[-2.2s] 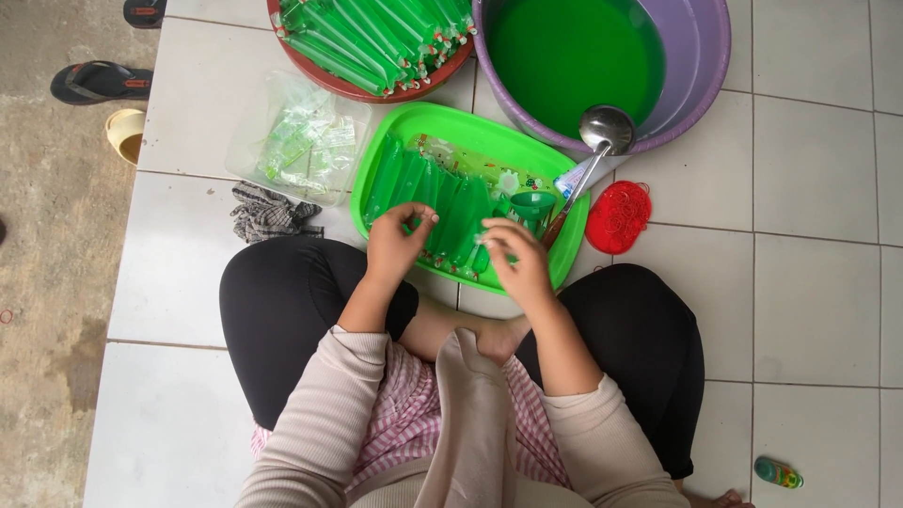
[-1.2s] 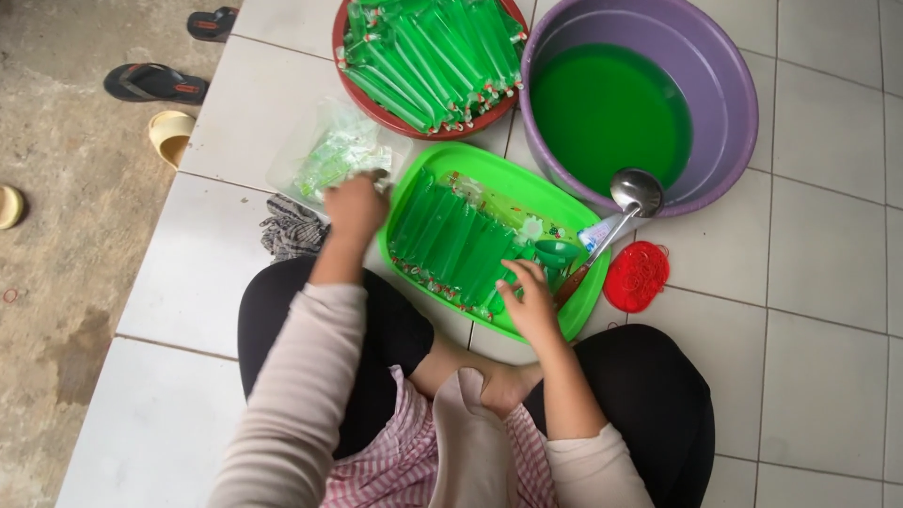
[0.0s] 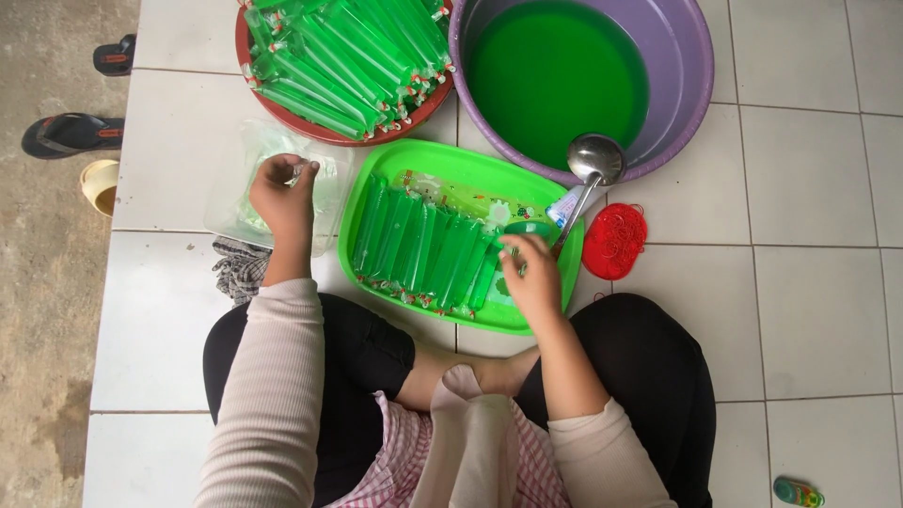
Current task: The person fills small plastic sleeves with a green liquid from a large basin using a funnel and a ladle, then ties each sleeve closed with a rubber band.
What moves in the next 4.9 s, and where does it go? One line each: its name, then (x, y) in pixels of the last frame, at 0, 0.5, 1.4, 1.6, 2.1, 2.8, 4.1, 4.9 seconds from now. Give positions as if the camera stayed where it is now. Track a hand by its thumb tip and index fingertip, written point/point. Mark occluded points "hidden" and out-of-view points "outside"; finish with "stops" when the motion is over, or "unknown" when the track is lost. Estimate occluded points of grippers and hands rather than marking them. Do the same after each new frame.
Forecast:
green plastic funnel: (528, 234) (521, 217) (515, 218) (517, 217) (518, 218) (490, 229) (486, 218) (487, 212)
steel ladle with wooden handle: (577, 207) (577, 207) (577, 207) (577, 207) (577, 207) (577, 207) (642, 177) (622, 216)
clear plastic sleeve: (299, 174) (417, 227) (438, 235) (439, 235) (440, 236) (439, 241) hidden hidden
left hand: (315, 165)/(298, 160) (442, 227)/(443, 219) (481, 244)/(464, 235) (484, 245)/(465, 234) (483, 241)/(466, 228) (475, 245)/(472, 236) (473, 221)/(470, 214) (469, 232)/(469, 218)
right hand: (505, 254)/(501, 240) (525, 243)/(525, 223) (546, 251)/(542, 248) (546, 251)/(541, 247) (545, 249)/(542, 247) (509, 266)/(502, 257) (640, 192)/(632, 202) (723, 253)/(692, 229)

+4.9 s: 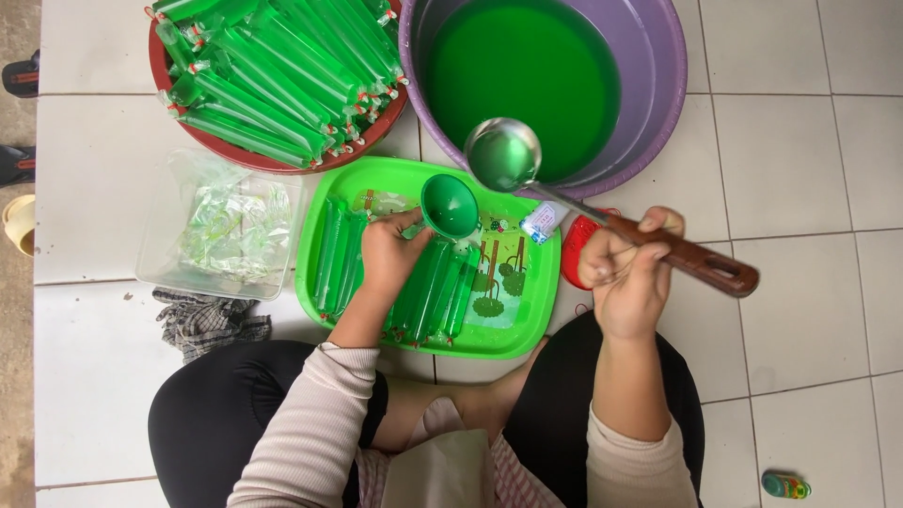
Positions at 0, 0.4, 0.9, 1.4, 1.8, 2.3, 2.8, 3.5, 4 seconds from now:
green plastic funnel: (449, 206) (428, 196) (446, 197) (453, 199) (444, 190) (439, 196) (438, 190) (441, 201) (443, 193)
steel ladle with wooden handle: (578, 207) (512, 257) (595, 226) (620, 159) (606, 161) (541, 233) (563, 231) (611, 171) (600, 214)
left hand: (428, 231)/(426, 217) (430, 223)/(425, 209) (441, 214)/(434, 225) (436, 209)/(431, 220) (425, 211)/(421, 199) (432, 218)/(422, 205) (435, 211)/(430, 213) (441, 215)/(429, 232) (440, 214)/(436, 204)
right hand: (675, 247)/(644, 221) (511, 370)/(522, 340) (675, 310)/(611, 263) (618, 173)/(621, 171) (669, 170)/(649, 167) (574, 291)/(564, 271) (603, 328)/(597, 300) (663, 183)/(650, 175) (709, 263)/(666, 244)

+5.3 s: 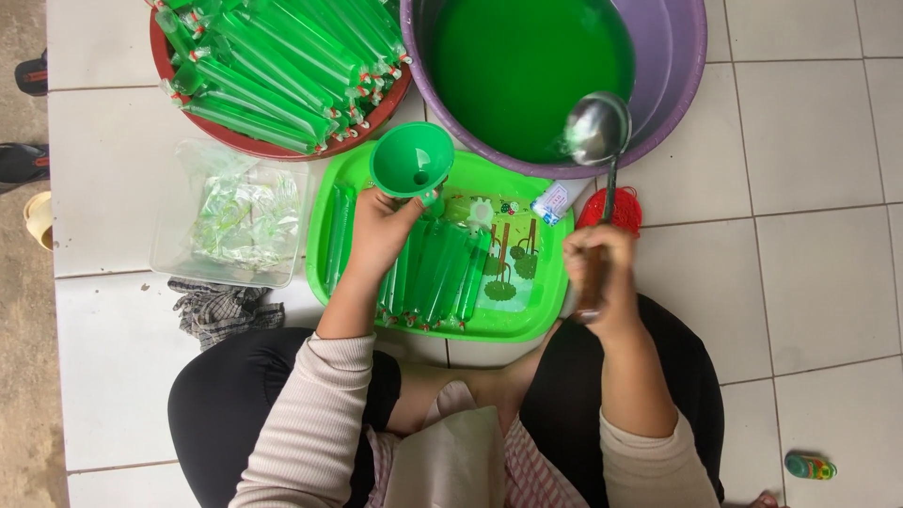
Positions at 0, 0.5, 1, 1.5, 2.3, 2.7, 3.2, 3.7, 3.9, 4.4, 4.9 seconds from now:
green plastic funnel: (412, 161) (478, 132) (479, 126) (418, 175) (499, 207) stops
steel ladle with wooden handle: (610, 193) (543, 208) (537, 212) (548, 209) stops
clear plastic sleeve: (423, 212) (452, 177) (433, 204) (415, 231) (466, 242) (460, 249) (463, 258) (470, 267) (471, 279) (455, 259) (462, 261)
left hand: (430, 198)/(433, 186) (468, 168)/(462, 168) (474, 163)/(462, 179) (423, 222)/(429, 204) (456, 238)/(459, 225) (452, 239)/(461, 225) (459, 244)/(473, 228) (471, 250)/(478, 241) (475, 257)/(482, 253) (444, 230)/(448, 228) (454, 234)/(459, 234)
right hand: (576, 259)/(584, 243) (529, 292)/(504, 274) (509, 295)/(501, 273) (506, 250)/(514, 226) (484, 241)/(480, 218) (467, 228)/(466, 217) (463, 237)/(459, 235) (469, 244)/(467, 229) (468, 307)/(445, 253) (443, 264)/(454, 255) (454, 282)/(454, 255)

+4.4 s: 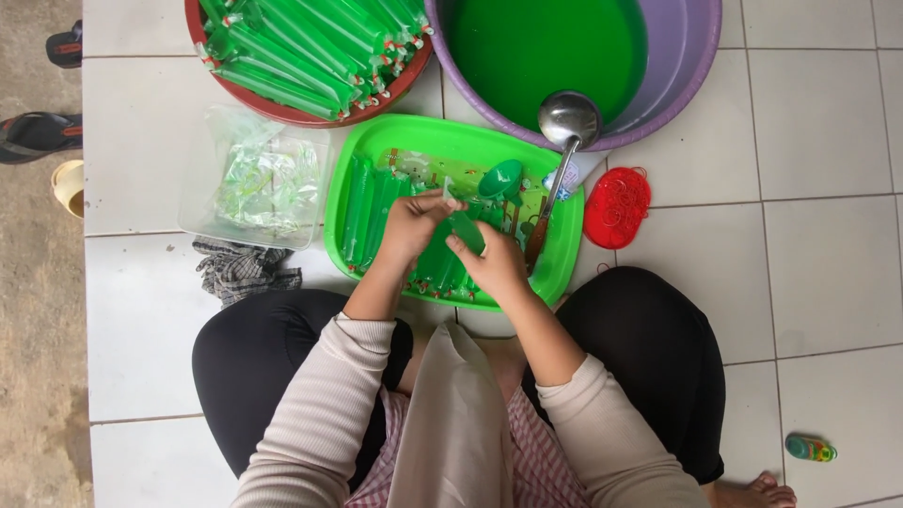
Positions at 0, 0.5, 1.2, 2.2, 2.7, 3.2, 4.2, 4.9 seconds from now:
red rubber band: hidden hidden hidden (657, 189) (642, 182) (645, 183) (472, 250) (481, 237)
left hand: (456, 201)/(460, 199) (466, 206)/(471, 206) (453, 200)/(461, 208) (449, 206)/(458, 202) (447, 204)/(456, 202) (447, 203)/(456, 200) (461, 193)/(473, 201) (472, 197)/(476, 213)
right hand: (453, 237)/(464, 230) (464, 256)/(464, 229) (453, 246)/(474, 226) (661, 190)/(660, 183) (644, 183)/(643, 178) (649, 185)/(646, 179) (481, 255)/(471, 251) (487, 256)/(500, 258)

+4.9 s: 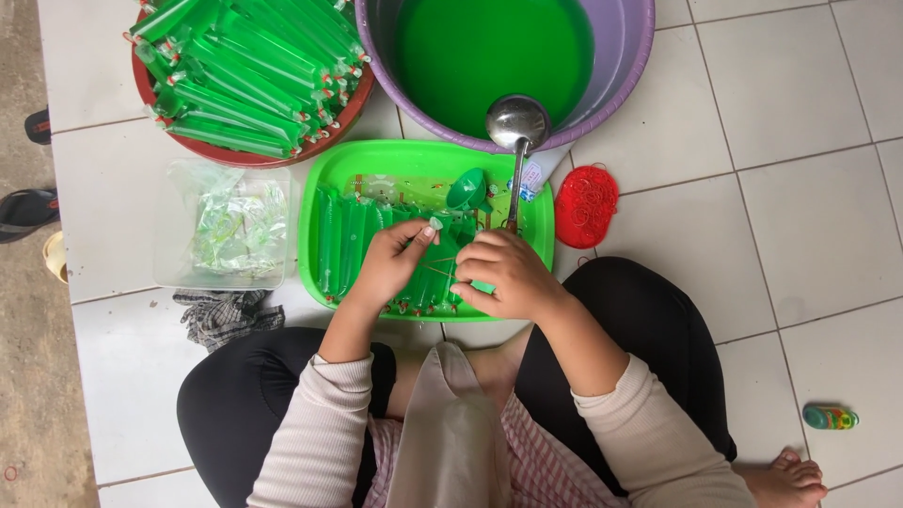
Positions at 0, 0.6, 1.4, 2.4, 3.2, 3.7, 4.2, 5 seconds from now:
clear plastic sleeve: (443, 257) (484, 313) (439, 204) (468, 287) (433, 311) (553, 255) (456, 324) (389, 273)
red rubber band: (443, 268) (476, 278) hidden hidden hidden hidden hidden (415, 269)
left hand: (431, 229)/(438, 244) (465, 282)/(457, 317) (454, 195)/(451, 211) (496, 293)/(489, 323) (492, 266)/(493, 279) (469, 251)/(472, 265) (460, 292)/(454, 297) (385, 261)/(400, 270)
right hand: (451, 286)/(465, 285) (481, 255)/(488, 281) (370, 299)/(398, 233) (489, 230)/(497, 246) (463, 219)/(479, 210) (435, 283)/(440, 276) (476, 251)/(462, 263) (444, 272)/(432, 266)

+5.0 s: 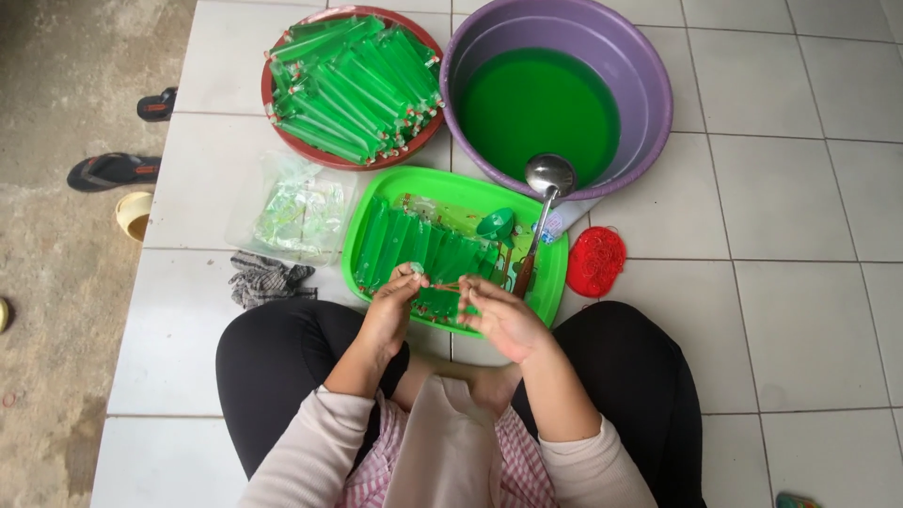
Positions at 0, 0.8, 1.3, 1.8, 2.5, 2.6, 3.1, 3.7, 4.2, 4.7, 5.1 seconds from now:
green plastic funnel: (498, 226) (498, 226) (498, 226) (498, 226) (498, 226) (498, 226) (498, 226) (498, 226) (498, 226) (519, 221) (508, 240)
clear plastic sleeve: (416, 289) (436, 302) (456, 299) (475, 288) (488, 300) (488, 300) (488, 300) hidden hidden hidden hidden
clear plastic sleeve: hidden hidden hidden hidden hidden hidden (299, 230) (481, 279) (473, 278) (471, 280) (476, 288)
red rubber band: (444, 286) (445, 291) (455, 290) (471, 273) hidden hidden hidden hidden hidden hidden hidden
left hand: (419, 274)/(430, 286) (446, 289)/(446, 281) (447, 294)/(448, 286) (396, 260)/(397, 252) (307, 232)/(313, 232) (319, 240)/(324, 233) (316, 226)/(314, 228) (464, 301)/(474, 284) (472, 266)/(481, 259) (485, 286)/(473, 274) (490, 293)/(479, 281)
right hand: (471, 293)/(461, 286) (451, 304)/(449, 288) (464, 286)/(457, 283) (481, 270)/(475, 269) (463, 457)/(453, 458) (467, 466)/(465, 468) (457, 344)/(448, 342) (494, 268)/(490, 261) (478, 273)/(478, 259) (515, 249)/(517, 236) (537, 267)/(531, 253)

